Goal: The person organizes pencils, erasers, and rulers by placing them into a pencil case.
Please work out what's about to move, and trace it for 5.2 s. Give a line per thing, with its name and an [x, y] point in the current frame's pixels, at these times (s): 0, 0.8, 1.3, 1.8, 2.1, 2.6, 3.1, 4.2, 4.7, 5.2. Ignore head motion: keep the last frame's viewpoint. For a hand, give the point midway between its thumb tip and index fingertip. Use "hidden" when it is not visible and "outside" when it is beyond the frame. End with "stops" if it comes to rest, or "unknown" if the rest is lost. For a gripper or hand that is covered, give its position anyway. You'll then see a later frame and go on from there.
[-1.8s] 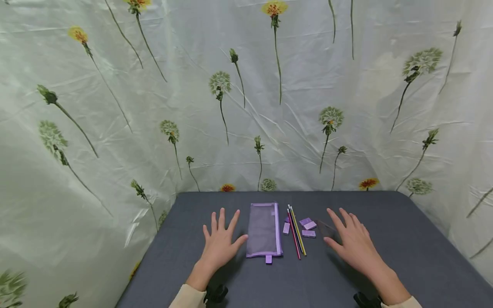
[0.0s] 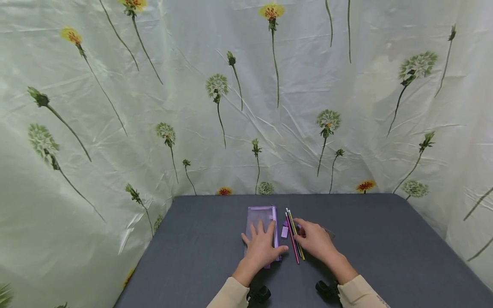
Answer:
yellow pencil: [297, 234] [295, 235] [297, 236] [297, 234] [297, 234] [296, 232] [295, 231] [281, 231] [273, 228] [264, 222]
left hand: [279, 235] [275, 240] [271, 241] [266, 237] [260, 233] [252, 230] [249, 229] [245, 231] [249, 228] [252, 228]
right hand: [291, 230] [291, 230] [292, 230] [295, 228] [294, 227] [293, 225] [291, 223] [276, 224] [266, 221] [259, 216]

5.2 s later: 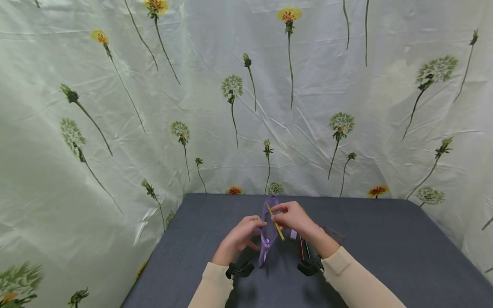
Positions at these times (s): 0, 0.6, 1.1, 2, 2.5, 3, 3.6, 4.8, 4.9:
yellow pencil: [275, 222] [272, 219] [271, 218] [264, 220] [263, 220] [257, 223] stops
left hand: [262, 227] [262, 227] [249, 228] [247, 227] [247, 226] [244, 226] [244, 224] stops
right hand: [269, 215] [267, 213] [265, 213] [258, 217] [258, 217] [258, 209] [264, 203] [295, 213] [296, 214]

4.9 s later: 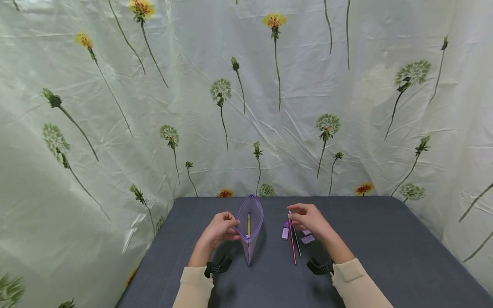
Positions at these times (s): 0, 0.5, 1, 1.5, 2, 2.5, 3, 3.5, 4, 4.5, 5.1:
dark blue pencil: [296, 236] [296, 236] [296, 236] [295, 234] [297, 235] [299, 235] [298, 232] [296, 227] [293, 224] [288, 223] [280, 221]
right hand: [287, 214] [293, 225] [293, 231] [291, 231] [292, 232] [296, 229] [293, 226] [292, 222] [289, 219] [284, 218] [276, 218]

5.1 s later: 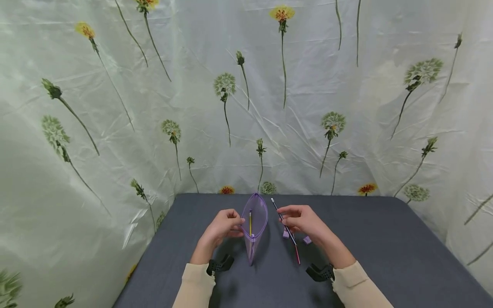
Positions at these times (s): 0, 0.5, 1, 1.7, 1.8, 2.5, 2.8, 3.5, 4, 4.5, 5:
dark blue pencil: [283, 221] [274, 218] [267, 216] [260, 215] [259, 215] [258, 217] [257, 218] [256, 219] [253, 224] stops
right hand: [279, 217] [268, 214] [261, 212] [254, 213] [253, 213] [252, 215] [252, 217] [252, 219] [251, 216] [256, 209] [268, 207]

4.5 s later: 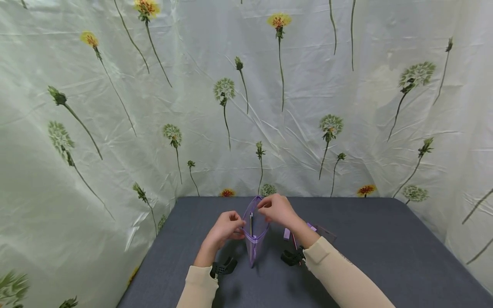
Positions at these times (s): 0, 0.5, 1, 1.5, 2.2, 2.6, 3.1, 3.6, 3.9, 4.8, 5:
right hand: [256, 211] [267, 208] [278, 212] [283, 220] [289, 231] [288, 235] [287, 238] [288, 236] [289, 236] [289, 232] [289, 230]

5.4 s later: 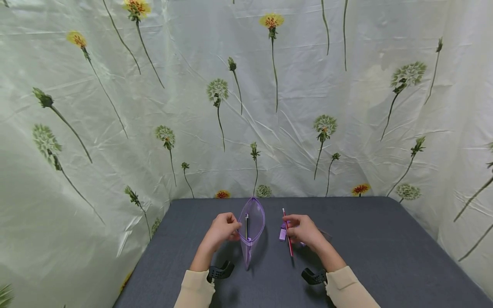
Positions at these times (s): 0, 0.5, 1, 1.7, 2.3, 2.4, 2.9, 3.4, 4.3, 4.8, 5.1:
red pencil: [287, 233] [285, 230] [280, 228] [267, 223] [258, 219] [257, 218] [254, 220] [253, 221] [247, 227] stops
right hand: [283, 228] [281, 224] [274, 222] [260, 217] [251, 214] [251, 214] [247, 217] [246, 219] [247, 219] [249, 216] [250, 214]

